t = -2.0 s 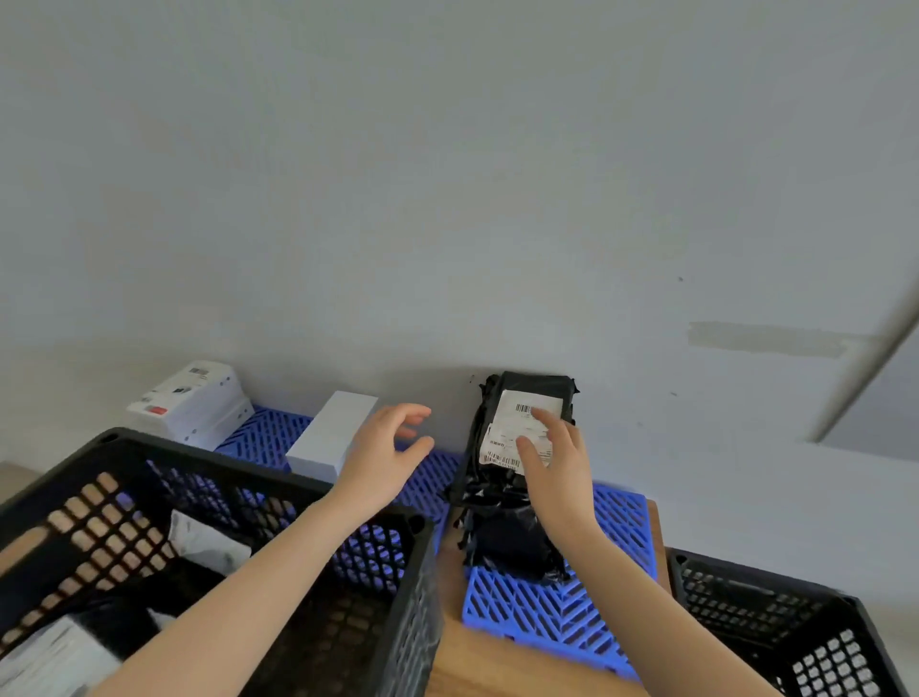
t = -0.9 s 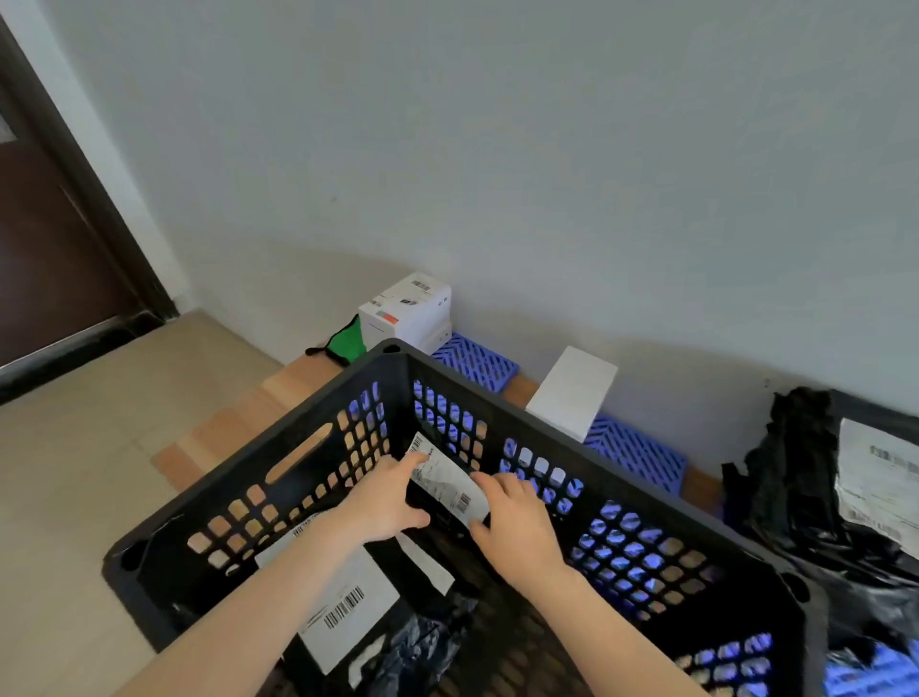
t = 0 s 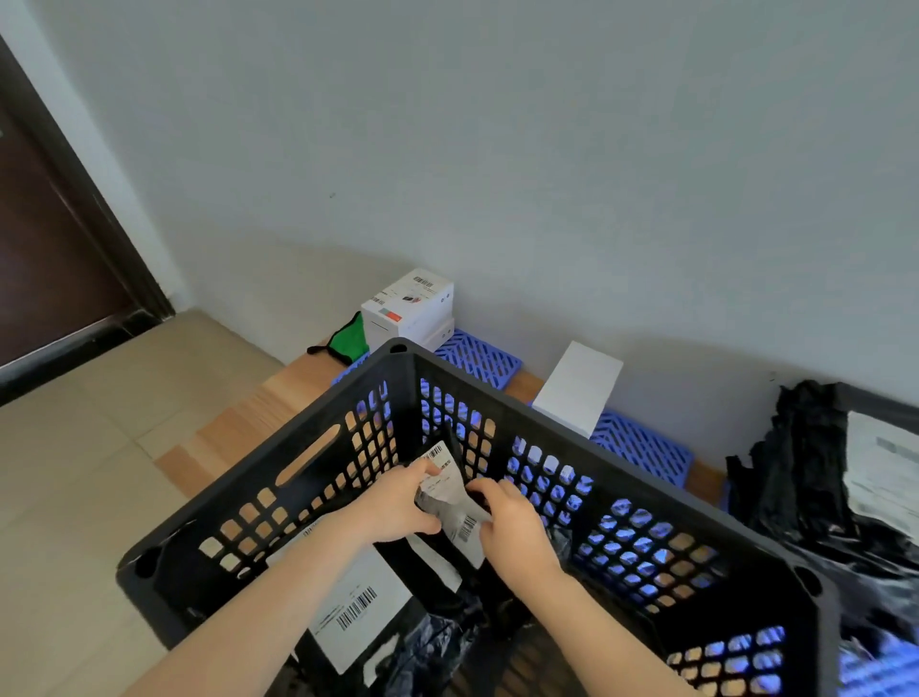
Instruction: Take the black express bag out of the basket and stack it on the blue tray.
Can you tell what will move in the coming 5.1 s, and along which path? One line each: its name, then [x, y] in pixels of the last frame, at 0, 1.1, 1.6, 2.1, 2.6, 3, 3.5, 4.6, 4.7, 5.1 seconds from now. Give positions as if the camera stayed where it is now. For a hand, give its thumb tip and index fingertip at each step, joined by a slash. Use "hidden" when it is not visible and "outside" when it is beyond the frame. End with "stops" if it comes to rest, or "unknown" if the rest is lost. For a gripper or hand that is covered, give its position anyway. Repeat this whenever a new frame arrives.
black express bag, peeling label: [457, 513] outside outside outside outside outside stops
left hand: [438, 528]/[438, 468] outside outside outside outside outside/[917, 669] outside outside outside/[509, 665] [356, 617]/[348, 518]
right hand: [493, 519]/[467, 479] outside outside outside outside outside outside outside outside/[679, 689] [402, 606]/[400, 538]

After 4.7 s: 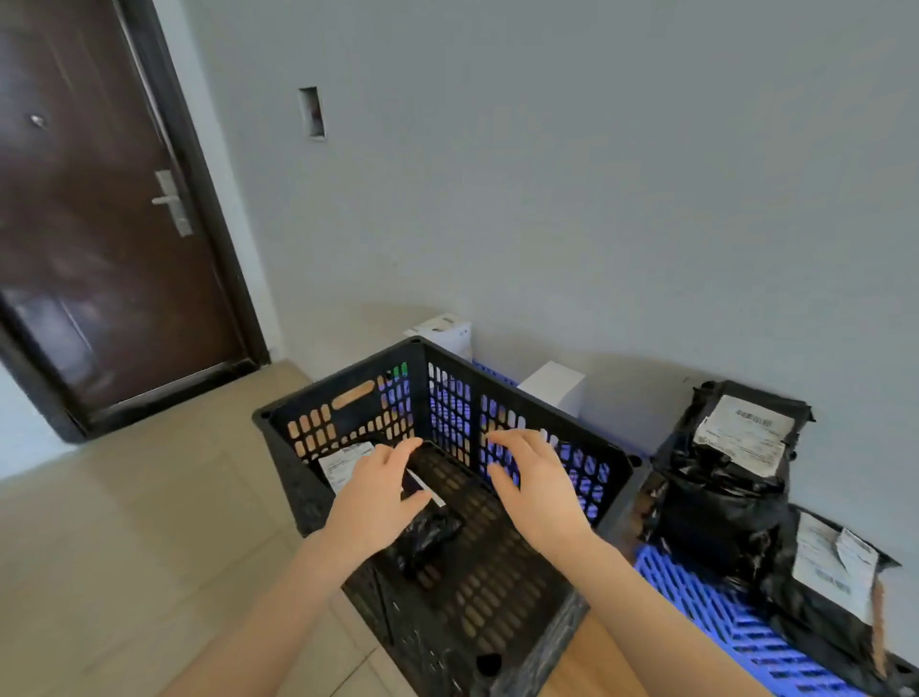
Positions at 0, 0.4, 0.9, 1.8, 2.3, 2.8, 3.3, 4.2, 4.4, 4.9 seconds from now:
small black express bag: [352, 471] [376, 499] [371, 510] [477, 421] [796, 476] [896, 561] [825, 569] [817, 557] stops
left hand: [428, 485]/[421, 434] [362, 473]/[366, 429] [340, 480]/[353, 453] [458, 431]/[439, 384] [789, 536]/[750, 432] [895, 595]/[878, 524] [839, 588]/[818, 551] [826, 631]/[829, 582] [810, 667]/[815, 600] [809, 636]/[822, 584]
right hand: [491, 462]/[487, 431] [386, 459]/[392, 430] [366, 481]/[377, 450] [508, 401]/[509, 369] [875, 528]/[902, 467] outside [868, 601]/[877, 562] [848, 608]/[862, 574] [829, 632]/[844, 588] [836, 611]/[853, 573]

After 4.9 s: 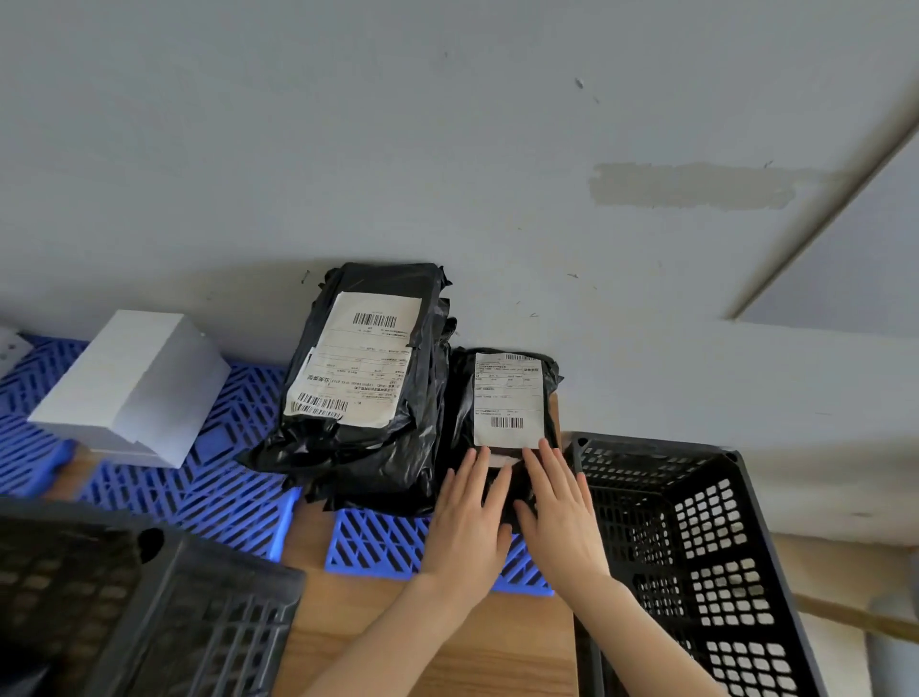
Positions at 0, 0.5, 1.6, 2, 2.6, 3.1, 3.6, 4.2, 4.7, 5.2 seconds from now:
black express bag, torn label: outside outside outside outside outside outside outside outside [550, 509] [529, 443]
left hand: [505, 533]/[507, 471] outside outside unknown
right hand: [521, 496]/[529, 445] outside/[485, 636] outside outside outside outside unknown

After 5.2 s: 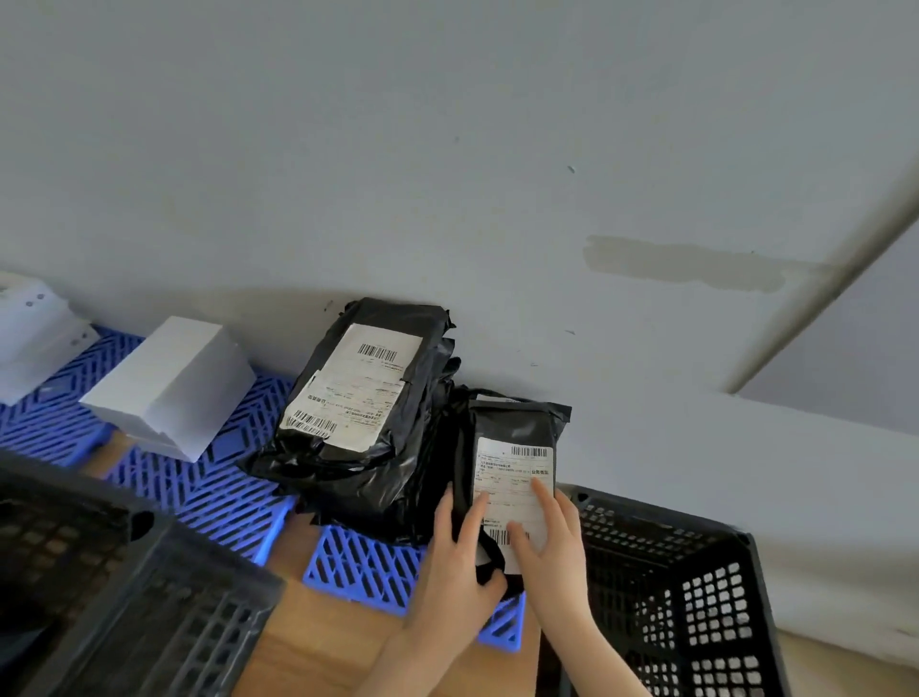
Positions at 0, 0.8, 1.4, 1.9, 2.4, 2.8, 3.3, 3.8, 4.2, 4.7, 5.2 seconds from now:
black express bag, torn label: [511, 486] [509, 464] [493, 469] stops
black express bag, ripped label top: outside outside outside outside outside outside outside outside outside outside [395, 413]
left hand: [503, 564]/[485, 486] [516, 580]/[493, 508] [439, 619]/[387, 530] outside outside outside outside outside outside outside [411, 541]/[333, 415]
right hand: [514, 523]/[535, 478] [529, 544]/[534, 489] [435, 546]/[426, 477] outside outside outside outside outside outside outside [460, 525]/[471, 426]

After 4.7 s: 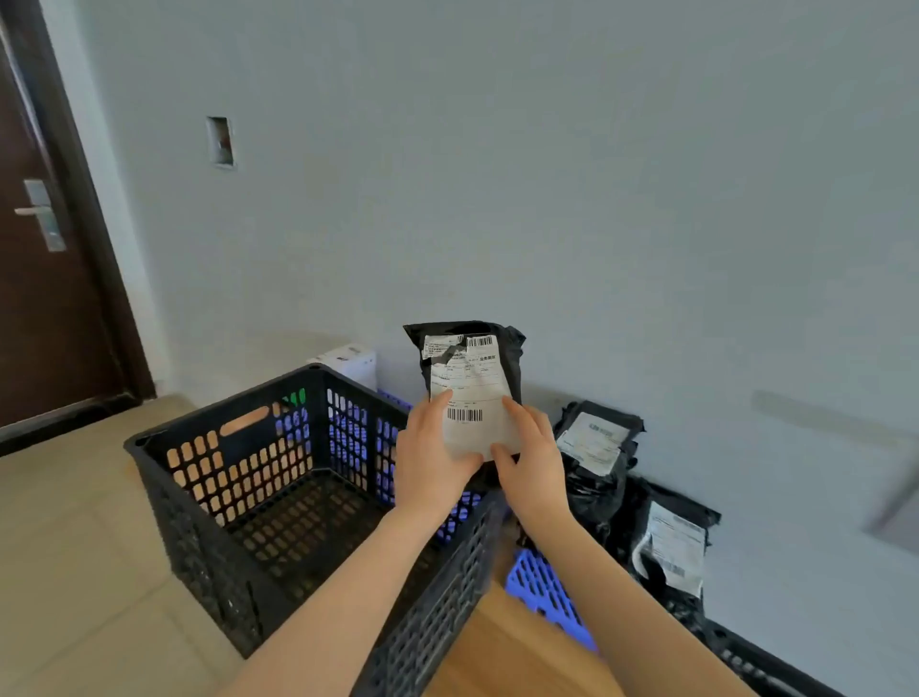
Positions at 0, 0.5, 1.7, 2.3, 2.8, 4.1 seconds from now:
black express bag, ripped label top: [470, 395] [661, 433] [677, 534] [690, 522] [694, 531] [694, 531]
left hand: [480, 450]/[447, 389] [686, 487]/[658, 421] [686, 547]/[675, 508] [687, 552]/[685, 513] [611, 539]/[610, 499] [142, 382]/[144, 355]
right hand: [501, 443]/[507, 395] [712, 486]/[723, 441] [708, 559]/[717, 532] [721, 563]/[737, 534] [672, 547]/[678, 515] [198, 374]/[199, 349]

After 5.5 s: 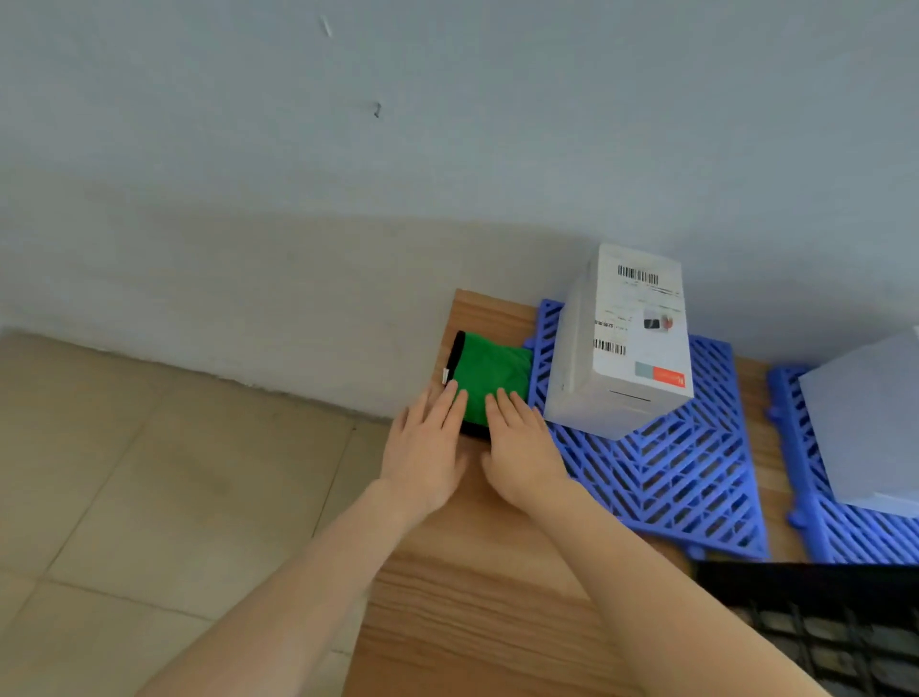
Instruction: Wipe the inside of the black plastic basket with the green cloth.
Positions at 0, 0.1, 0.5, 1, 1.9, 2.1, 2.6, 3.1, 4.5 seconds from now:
green and gray cloth: [488, 377] [487, 375] [469, 414] [465, 564] outside outside hidden hidden hidden
left hand: [468, 444]/[462, 382] [469, 444]/[466, 386] [446, 504]/[445, 465] [431, 664]/[435, 624] outside outside unknown
right hand: [488, 440]/[491, 384] [487, 438]/[488, 387] [488, 463]/[475, 421] [490, 673]/[468, 649] outside outside unknown

